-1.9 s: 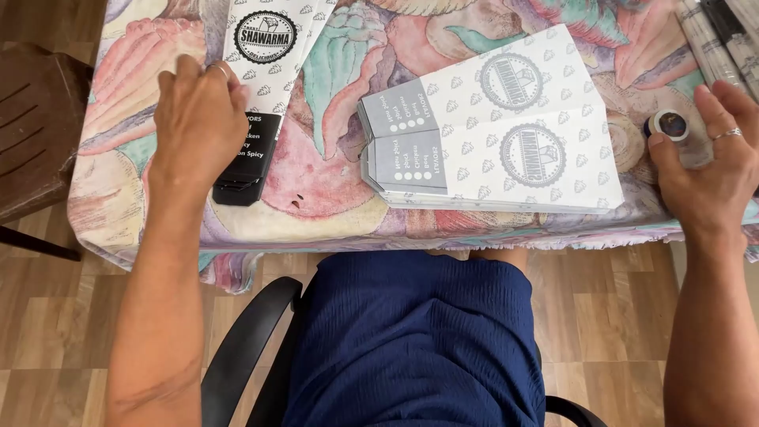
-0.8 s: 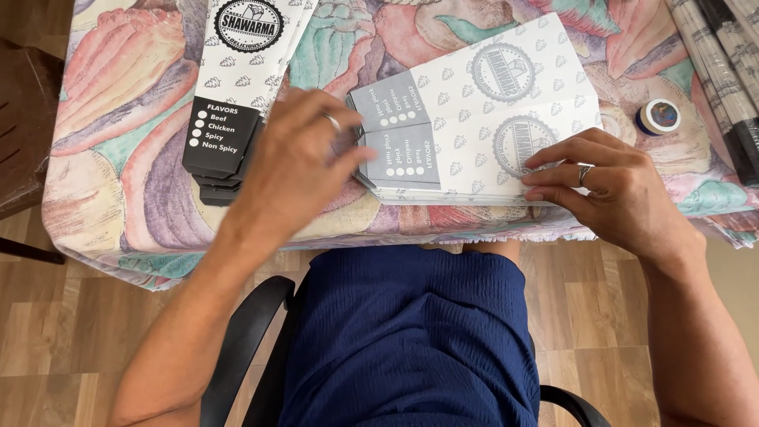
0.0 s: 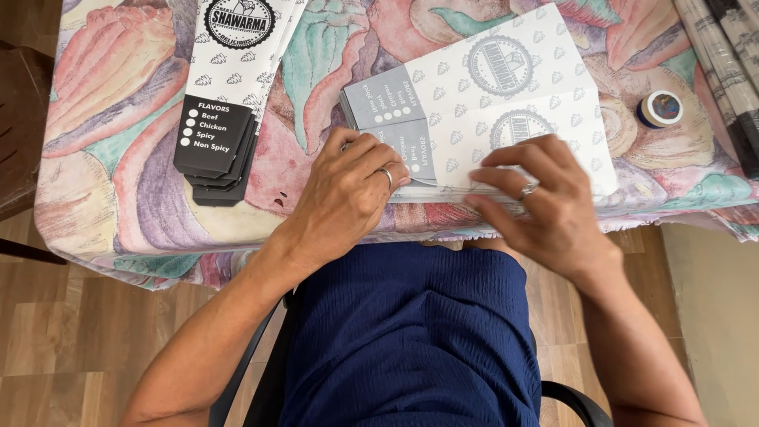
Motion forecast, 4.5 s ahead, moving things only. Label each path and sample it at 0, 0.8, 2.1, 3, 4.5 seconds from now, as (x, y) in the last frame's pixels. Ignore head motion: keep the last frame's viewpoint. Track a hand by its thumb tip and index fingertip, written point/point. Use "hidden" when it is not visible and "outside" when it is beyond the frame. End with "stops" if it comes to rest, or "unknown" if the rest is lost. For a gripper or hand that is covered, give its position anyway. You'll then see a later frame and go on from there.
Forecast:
left hand: (402, 165)/(398, 179) (382, 169)/(368, 167) (404, 193)/(417, 168) (455, 251)/(499, 164) (458, 246)/(512, 163)
right hand: (463, 194)/(475, 177) (441, 168)/(448, 173) (503, 166)/(507, 168) (546, 176)/(552, 174) (643, 131)/(665, 114)

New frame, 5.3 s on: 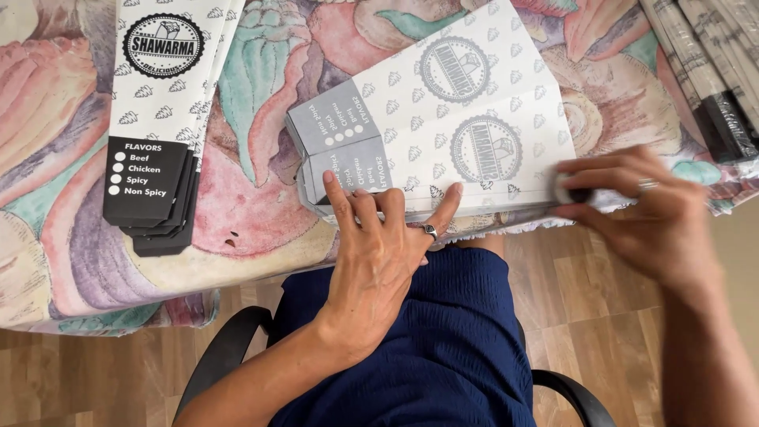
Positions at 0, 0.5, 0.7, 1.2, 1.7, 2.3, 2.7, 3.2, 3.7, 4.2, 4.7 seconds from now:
small blue jar with white lid: (572, 190) (543, 182) (494, 191) (468, 195) (415, 204) (323, 204) (261, 204) (254, 198) (246, 193) stops
printed shawarma paper wrapper: (439, 121) (434, 119) (433, 122) (430, 125) (415, 133) (427, 130) (431, 128) (426, 127) (424, 130) (420, 136) (444, 39)
left hand: (419, 225)/(468, 182) (394, 210)/(465, 180) (390, 211)/(463, 179) (406, 241)/(384, 201) (410, 234)/(398, 188) (430, 211)/(426, 185) (291, 207)/(280, 189) (277, 197)/(271, 167) (298, 191)/(296, 229) (347, 214)/(358, 191) (364, 223)/(360, 213)
right hand: (553, 217)/(564, 185) (524, 211)/(535, 181) (485, 218)/(487, 189) (466, 218)/(463, 183) (418, 232)/(425, 168) (436, 205)/(438, 194) (442, 205)/(441, 194) (441, 197)/(436, 194) (440, 194)/(436, 190) (428, 191)/(445, 197) (459, 116)/(466, 144)

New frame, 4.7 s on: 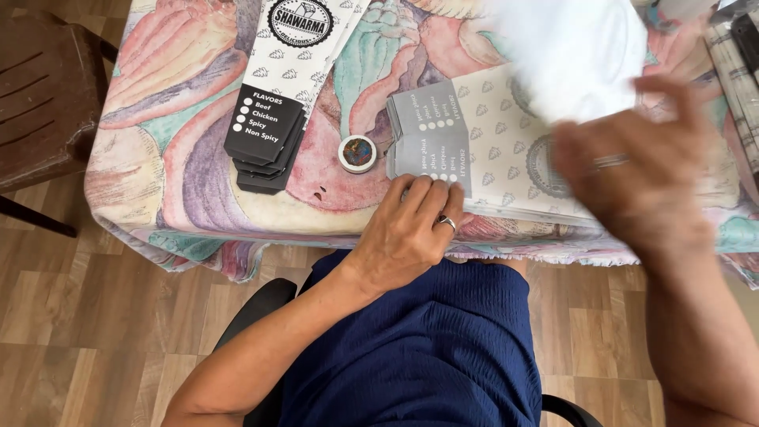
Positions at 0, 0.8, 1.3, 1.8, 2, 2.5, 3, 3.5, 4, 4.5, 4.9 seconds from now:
printed shawarma paper wrapper: (569, 53) (510, 126) (524, 142) (528, 146) (533, 148) (529, 148) stops
left hand: (456, 197)/(453, 188) (482, 210)/(459, 166) (480, 212)/(447, 198) (442, 155)/(429, 174) (430, 158)/(428, 168) (418, 158)/(435, 154) (416, 155)/(438, 154) (408, 142)/(430, 148) (417, 137)/(433, 149) (429, 145)/(447, 157) (449, 147)/(451, 168)
right hand: (563, 121)/(565, 145) (486, 64)/(484, 58) (500, 172)/(502, 175) (500, 173)/(496, 179) (515, 181)/(502, 178) (584, 193)/(585, 194) (595, 200)/(592, 202) (589, 198)/(588, 198) (589, 189)/(595, 192) (602, 199)/(608, 204) (602, 199)/(604, 199)

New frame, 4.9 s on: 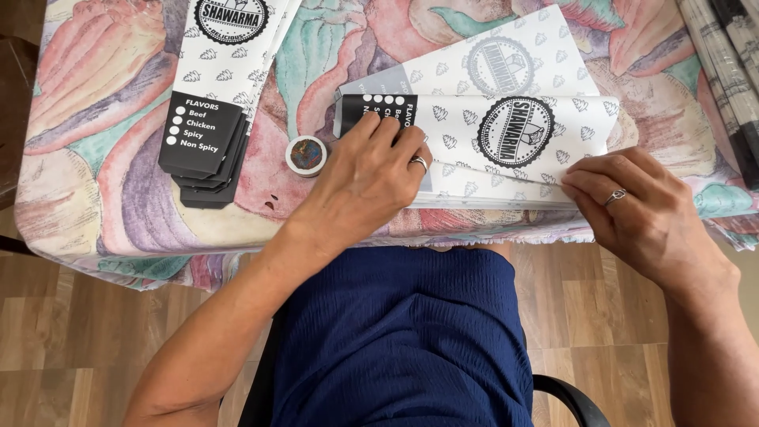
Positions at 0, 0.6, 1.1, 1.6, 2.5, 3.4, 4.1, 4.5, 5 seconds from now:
small blue jar with white lid: (306, 155) (306, 155) (292, 152) (371, 115) (428, 105) (556, 185) (352, 114) (620, 101) (648, 112)
printed shawarma paper wrapper: (480, 133) (476, 129) (482, 130) (491, 141) (464, 137) (470, 134) (468, 146) (474, 137) (475, 137)
left hand: (397, 141)/(403, 163) (481, 218)/(462, 159) (443, 181)/(470, 154) (429, 207)/(466, 170) (421, 202)/(463, 165) (453, 232)/(473, 161) (447, 229)/(475, 169) (451, 225)/(477, 163) (455, 233)/(479, 162)
right hand: (564, 181)/(567, 181) (580, 188)/(552, 187) (306, 157)/(275, 161) (376, 129)/(372, 116) (438, 127)/(423, 105) (549, 204)/(551, 178) (349, 141)/(340, 113) (607, 105)/(612, 83) (564, 193)/(568, 196)

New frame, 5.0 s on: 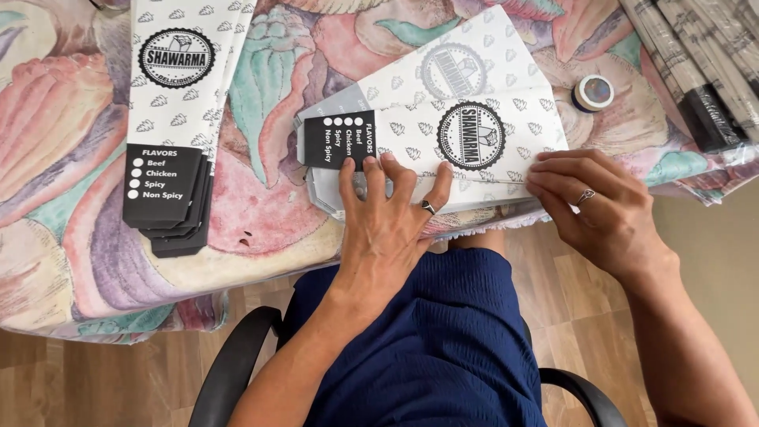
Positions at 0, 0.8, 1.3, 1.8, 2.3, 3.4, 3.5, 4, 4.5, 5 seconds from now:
small blue jar with white lid: (592, 94) (596, 72) (497, 102) (376, 109) (516, 101) (611, 101) (618, 102) stops
printed shawarma paper wrapper: (436, 139) (439, 138) (435, 140) (431, 143) (436, 141) (181, 100) (184, 102) (186, 100) (173, 107) (173, 107)
printed shawarma paper wrapper: (422, 88) (422, 88) (422, 88) (422, 88) (422, 88) (422, 88) (422, 88) (422, 88) (438, 125) (439, 121)
left hand: (434, 233)/(443, 163) (438, 210)/(461, 166) (427, 203)/(456, 170) (412, 210)/(458, 169) (458, 216)/(462, 167) (183, 87)/(149, 93) (229, 109)/(147, 102) (235, 136)/(156, 106) (373, 219)/(370, 185) (375, 202)/(365, 195)
right hand: (529, 181)/(532, 183) (572, 84)/(584, 53) (501, 135)/(492, 105) (376, 138)/(363, 117) (509, 119)/(505, 96) (560, 129)/(561, 121) (511, 183)/(507, 164) (478, 199)/(479, 189) (487, 194)/(478, 187) (484, 182)/(485, 181)

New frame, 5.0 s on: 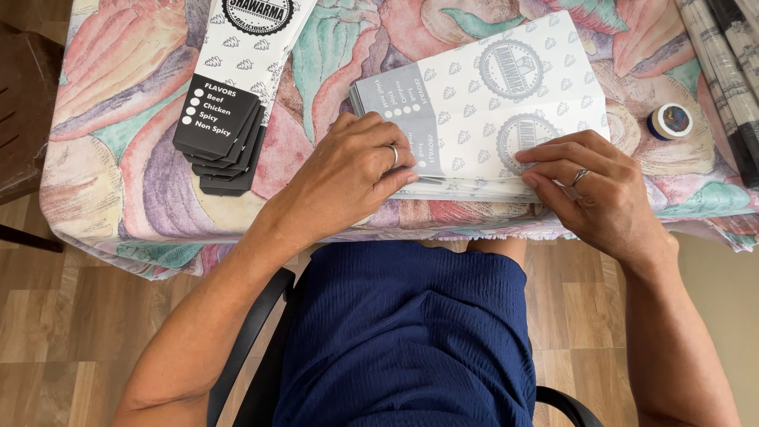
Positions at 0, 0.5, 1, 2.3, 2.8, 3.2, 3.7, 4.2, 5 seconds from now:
left hand: (415, 177)/(406, 169) (418, 170)/(401, 165) (404, 182)/(406, 161) (382, 158)/(369, 137) (409, 181)/(406, 186) (418, 209)/(450, 173) (443, 257)/(454, 167) (447, 250)/(496, 170) (447, 243)/(495, 166)
right hand: (526, 174)/(527, 172) (525, 173)/(527, 176) (439, 172)/(445, 172) (438, 171)/(453, 168) (467, 175)/(487, 168) (490, 172)/(493, 167) (491, 171)/(503, 167) (526, 177)/(531, 170) (555, 179)/(560, 174)

